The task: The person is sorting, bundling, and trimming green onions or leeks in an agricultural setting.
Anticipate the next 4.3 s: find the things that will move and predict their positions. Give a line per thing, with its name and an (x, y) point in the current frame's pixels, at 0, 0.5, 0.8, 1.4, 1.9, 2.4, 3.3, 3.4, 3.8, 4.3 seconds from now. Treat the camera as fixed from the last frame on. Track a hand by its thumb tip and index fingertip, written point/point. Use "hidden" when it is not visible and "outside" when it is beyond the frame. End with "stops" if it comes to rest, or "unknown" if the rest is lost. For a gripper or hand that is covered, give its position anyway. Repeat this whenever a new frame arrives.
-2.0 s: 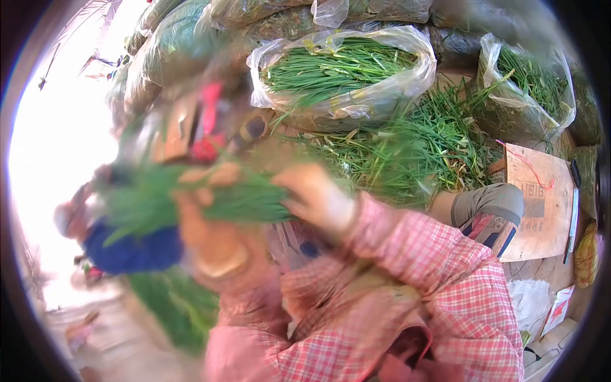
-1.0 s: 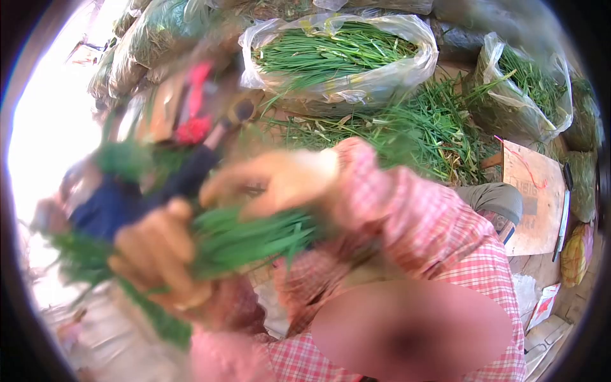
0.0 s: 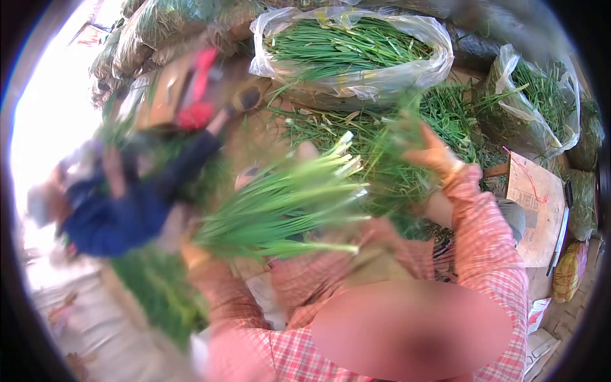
bunch of green onions: (277, 208) (285, 210) (286, 211) (287, 213) (288, 217) (290, 221) (283, 197) (282, 195) stops
left hand: (166, 204)/(169, 194) (167, 201)/(171, 192) (172, 207)/(175, 198) (190, 230)/(193, 222) (190, 218)/(194, 214) (189, 217)/(194, 217) (223, 251)/(228, 244) (227, 250)/(232, 244) unknown
right hand: (413, 158)/(406, 124) (438, 113)/(426, 111) (364, 118)/(354, 123) (384, 157)/(379, 149) (339, 165)/(335, 165) (299, 142)/(293, 120) (422, 136)/(419, 136) (413, 141)/(411, 126) (319, 207)/(308, 195) (412, 195)/(404, 156)

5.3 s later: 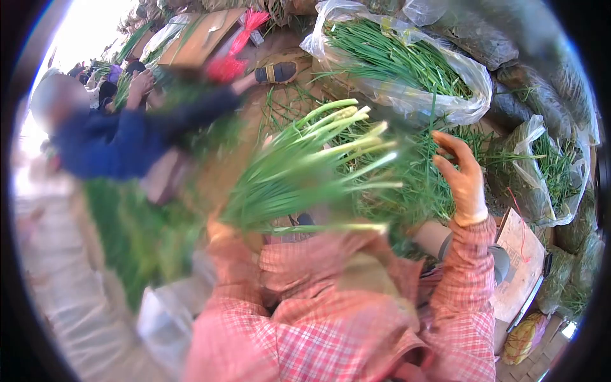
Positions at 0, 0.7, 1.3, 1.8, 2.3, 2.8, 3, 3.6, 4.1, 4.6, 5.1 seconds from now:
bunch of green onions: (296, 177) (296, 185) (302, 183) (292, 193) (287, 199) (279, 198) (278, 198) (283, 195) (277, 197) (291, 200) (285, 202)
left hand: (221, 209)/(225, 201) (199, 196)/(212, 189) (199, 191)/(216, 184) (195, 196)/(199, 193) (191, 188)/(197, 184) (183, 200)/(193, 195) (191, 204)/(196, 199) (194, 207)/(192, 199) (179, 205)/(191, 199) (191, 199)/(198, 196) (184, 191)/(190, 188)
right hand: (437, 164)/(439, 138) (384, 174)/(383, 155) (483, 161)/(482, 160) (495, 176)/(502, 167) (347, 164)/(352, 157) (344, 164)/(340, 161) (338, 170)/(327, 165) (460, 129)/(459, 122) (324, 207)/(324, 200) (401, 181)/(398, 177) (343, 161)/(320, 151)

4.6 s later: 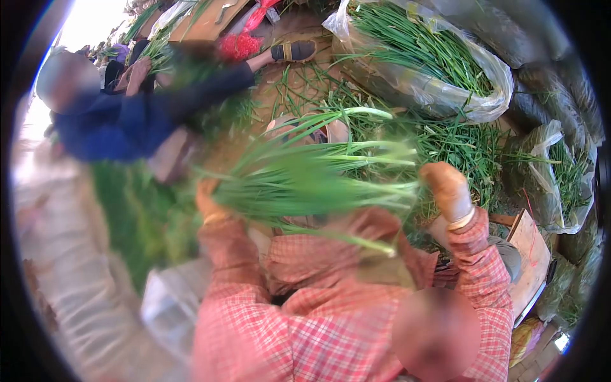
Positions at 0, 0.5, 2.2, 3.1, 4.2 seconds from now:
bunch of green onions: (307, 183) (302, 186) (295, 173) (491, 277) (472, 237)
left hand: (201, 180)/(209, 177) (195, 173)/(202, 169) (187, 182)/(197, 174) (421, 376)/(431, 367) (440, 166)/(446, 161)
right hand: (429, 174)/(427, 169) (375, 148)/(352, 136) (433, 196)/(431, 188) (524, 233)/(488, 207) (444, 299)/(441, 276)

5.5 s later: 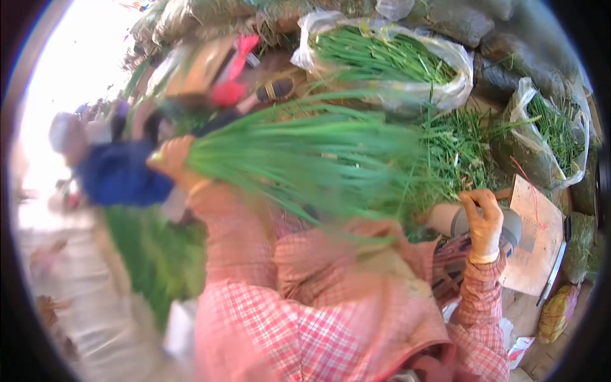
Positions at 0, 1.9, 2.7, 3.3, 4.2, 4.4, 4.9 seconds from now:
bunch of green onions: (282, 158) (573, 285) (538, 243) (528, 276) stops
thick bunch of green onions: hidden hidden hidden hidden (383, 59) (382, 47) (405, 84)
left hand: (151, 155)/(162, 160) (569, 203)/(575, 195) (539, 235)/(537, 232) (391, 38)/(388, 39) (377, 15)/(375, 8) outside (372, 62)/(371, 73)
right hand: (467, 201)/(469, 196) (576, 288)/(585, 269) (533, 252)/(550, 248) (435, 55)/(429, 55) (401, 51)/(398, 42) (409, 51)/(406, 39) (429, 66)/(424, 59)

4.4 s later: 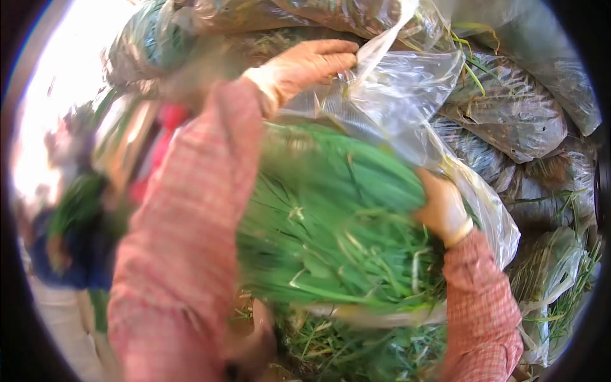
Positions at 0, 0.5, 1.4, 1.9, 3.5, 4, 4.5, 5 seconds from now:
thick bunch of green onions: (353, 191) (365, 318) (415, 335) outside hidden outside hidden outside
left hand: (355, 66)/(356, 58) (280, 331)/(289, 319) outside/(383, 363) (384, 361)/(379, 322) unknown
right hand: (410, 211)/(412, 174) (433, 275)/(431, 270) (380, 374)/(398, 350) outside outside unknown

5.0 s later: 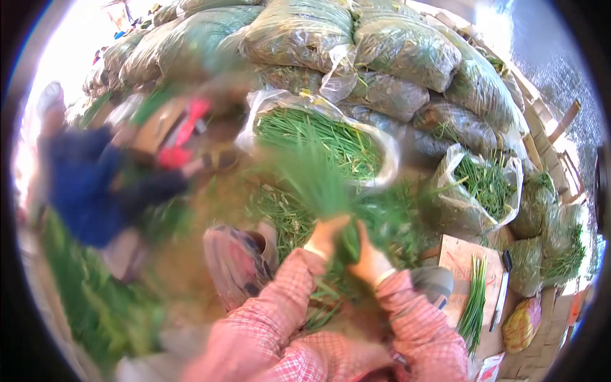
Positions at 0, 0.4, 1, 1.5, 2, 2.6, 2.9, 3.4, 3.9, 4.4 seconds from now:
thick bunch of green onions: (329, 201) (379, 150) (336, 232) (335, 241) (308, 244) (246, 271) (242, 269) (223, 274) (252, 268) (251, 270)
left hand: (347, 217)/(349, 209) (373, 216)/(374, 189) (336, 241)/(332, 228) (317, 215)/(322, 196) (218, 214)/(236, 218) (172, 291)/(178, 293) (142, 290)/(147, 299) (114, 267)/(115, 281) (138, 265)/(149, 282) (149, 258)/(158, 272)
right hand: (345, 264)/(365, 220) (353, 177)/(368, 140) (310, 253)/(312, 232) (387, 257)/(402, 238) (307, 243)/(323, 213) (298, 242)/(301, 235) (333, 246)/(334, 245) (279, 257)/(281, 236) (395, 236)/(394, 235) (327, 224)/(322, 222)

